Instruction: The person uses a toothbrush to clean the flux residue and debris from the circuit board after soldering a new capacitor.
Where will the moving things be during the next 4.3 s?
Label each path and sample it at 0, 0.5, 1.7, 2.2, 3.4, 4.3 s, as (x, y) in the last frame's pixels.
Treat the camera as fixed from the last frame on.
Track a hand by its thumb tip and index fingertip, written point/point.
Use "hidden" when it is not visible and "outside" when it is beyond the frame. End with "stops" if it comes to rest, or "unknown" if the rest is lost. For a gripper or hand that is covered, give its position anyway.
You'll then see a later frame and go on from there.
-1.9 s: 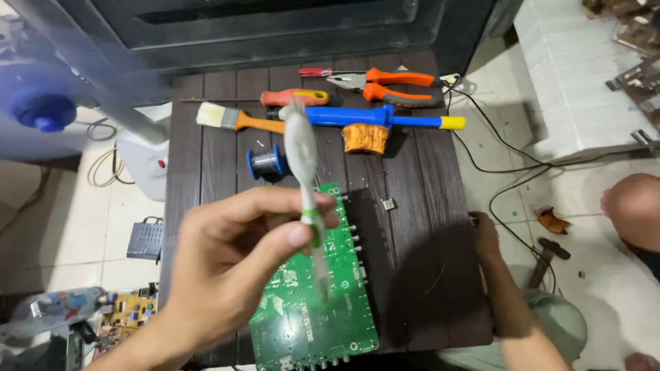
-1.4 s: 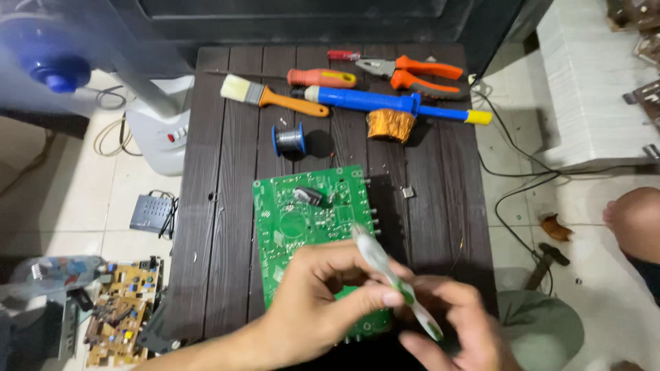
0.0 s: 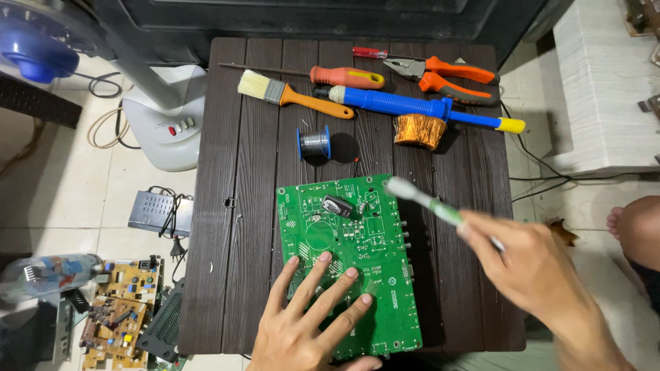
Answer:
green and white toothbrush: (445, 213) (442, 208) (459, 356) (411, 323) (345, 289) (308, 237)
green circuit board: (349, 267) (349, 268) (344, 262) (339, 264) (335, 262) (334, 261)
left hand: (386, 365)/(372, 298) (385, 364)/(371, 298) outside/(349, 276) outside/(261, 262) (227, 336)/(257, 244) (279, 316)/(249, 247)
right hand: (465, 235)/(459, 213) (456, 227)/(451, 206) (484, 365)/(459, 335) (430, 350)/(405, 312) (382, 296)/(339, 276) (349, 261)/(311, 224)

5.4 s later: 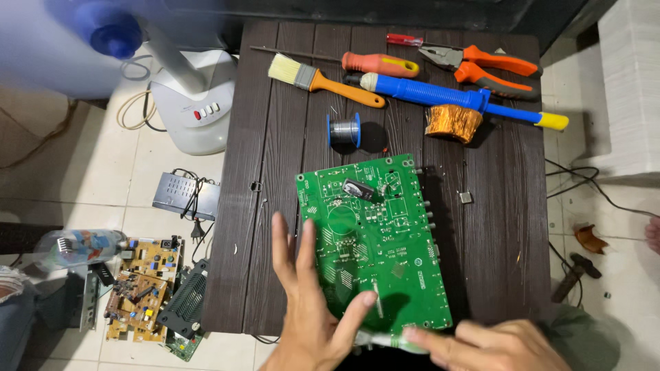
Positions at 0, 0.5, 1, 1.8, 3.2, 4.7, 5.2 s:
green and white toothbrush: (412, 343) (461, 302) (473, 290) (454, 313) (542, 299) hidden (554, 290)
green circuit board: (373, 248) (381, 252) (381, 250) (374, 257) (381, 254) (396, 258) (394, 255)
left hand: (372, 295)/(306, 226) (340, 218)/(343, 175) (354, 193)/(357, 177) (314, 221)/(314, 178) (334, 324)/(307, 281) (398, 360)/(403, 367) (393, 355)/(402, 356)
right hand: (442, 360)/(415, 330) (488, 316)/(461, 282) (498, 300)/(484, 267) (458, 324)/(460, 311) (558, 315)/(553, 292) unknown

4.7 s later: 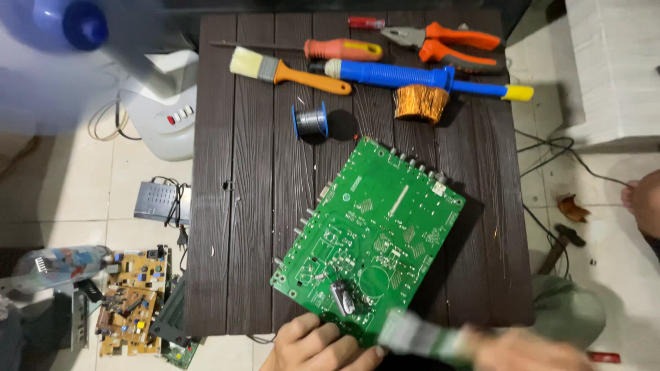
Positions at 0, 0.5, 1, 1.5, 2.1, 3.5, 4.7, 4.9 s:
green and white toothbrush: hidden (525, 257) (504, 238) (473, 254) (469, 229) (503, 226) (481, 221) (481, 225)
green circuit board: (368, 242) (367, 239) (364, 238) (367, 239) (368, 237) (356, 249) (365, 246) (362, 249)
left hand: (376, 343)/(380, 350) (372, 339)/(380, 339) (365, 336)/(375, 341) (372, 334)/(375, 340) (366, 334)/(377, 338) (276, 286)/(273, 283) (307, 225)/(293, 209) (319, 251)/(261, 199)

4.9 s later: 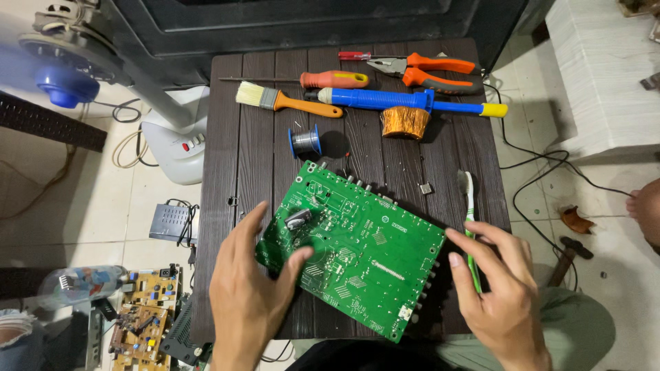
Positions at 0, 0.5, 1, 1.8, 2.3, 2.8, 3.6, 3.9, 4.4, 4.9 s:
green circuit board: (353, 250) (330, 238) (333, 225) (329, 226) (326, 225) (323, 228) (321, 226) (327, 222) (322, 221) (323, 219)
soldering iron with light blue handle: hidden hidden hidden (583, 221) (574, 232) (559, 251) (578, 245) (542, 266) (486, 299) (472, 302)
left hand: (314, 253)/(263, 207) (292, 237)/(230, 178) (378, 288)/(351, 221) (364, 285)/(353, 255) (332, 287)/(340, 269) (374, 291)/(379, 281) (329, 297)/(302, 275) (320, 298)/(271, 257) (362, 341)/(322, 290) (359, 313)/(345, 286)
right hand: (456, 255)/(451, 232) (398, 307)/(398, 289) (499, 224)/(501, 223) (591, 234)/(579, 212) unknown

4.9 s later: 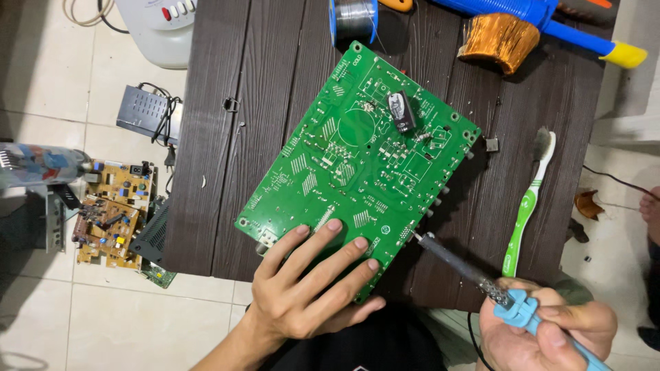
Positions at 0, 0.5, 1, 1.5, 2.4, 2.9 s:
soldering iron with light blue handle: (502, 298) (517, 296) (521, 295) (520, 301) (521, 302) (520, 296)
left hand: (387, 303)/(374, 266) (383, 292)/(375, 262) (382, 291)/(375, 262) (380, 288)/(374, 262) (377, 284)/(373, 261) (376, 282)/(374, 259)
right hand: (555, 329)/(554, 317) (574, 320)/(560, 313) (577, 313)/(549, 328) (577, 327)/(543, 307) (554, 318)/(553, 321) (553, 310)/(543, 315)

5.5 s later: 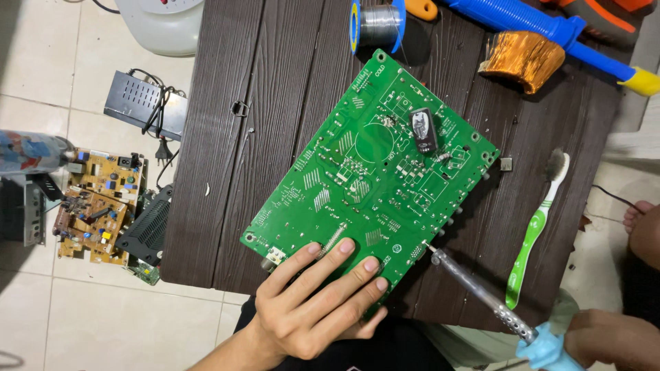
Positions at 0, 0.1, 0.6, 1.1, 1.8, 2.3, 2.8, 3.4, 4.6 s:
soldering iron with light blue handle: (527, 334) (528, 331) (525, 329) (527, 332) (525, 330) (525, 326) (529, 322) stops
right hand: outside/(560, 365) outside/(545, 360) outside/(535, 363) (551, 358)/(552, 356) (550, 362)/(552, 368) (548, 362)/(550, 363) (551, 363)/(536, 351) (555, 356)/(551, 365) (550, 359)/(540, 349)

